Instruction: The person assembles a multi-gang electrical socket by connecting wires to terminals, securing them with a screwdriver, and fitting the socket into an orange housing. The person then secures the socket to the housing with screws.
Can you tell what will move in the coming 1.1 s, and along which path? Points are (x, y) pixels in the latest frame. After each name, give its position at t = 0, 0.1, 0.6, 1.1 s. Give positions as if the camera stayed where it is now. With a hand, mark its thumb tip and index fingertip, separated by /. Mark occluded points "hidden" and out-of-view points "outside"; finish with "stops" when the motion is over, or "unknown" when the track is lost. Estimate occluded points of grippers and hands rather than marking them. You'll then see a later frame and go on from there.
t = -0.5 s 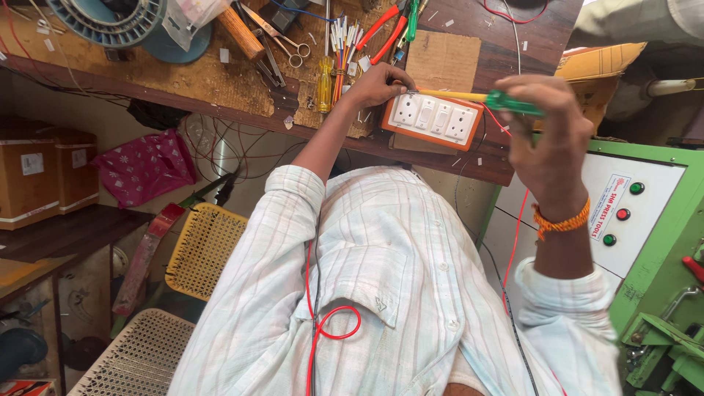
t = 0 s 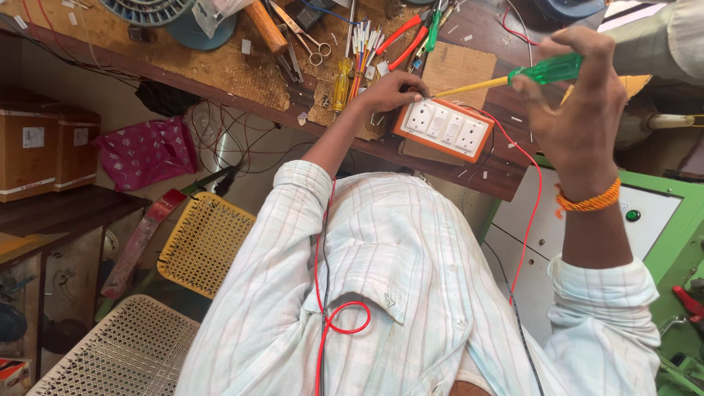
green-handled screwdriver with yellow shaft: (505, 80) (499, 84) (485, 92) (497, 90)
left hand: (429, 100)/(438, 94) (429, 102)/(439, 87) (453, 102)/(471, 84) (463, 97)/(486, 64)
right hand: (515, 84)/(556, 52) (513, 88)/(550, 57) (517, 101)/(521, 87) (523, 92)/(537, 74)

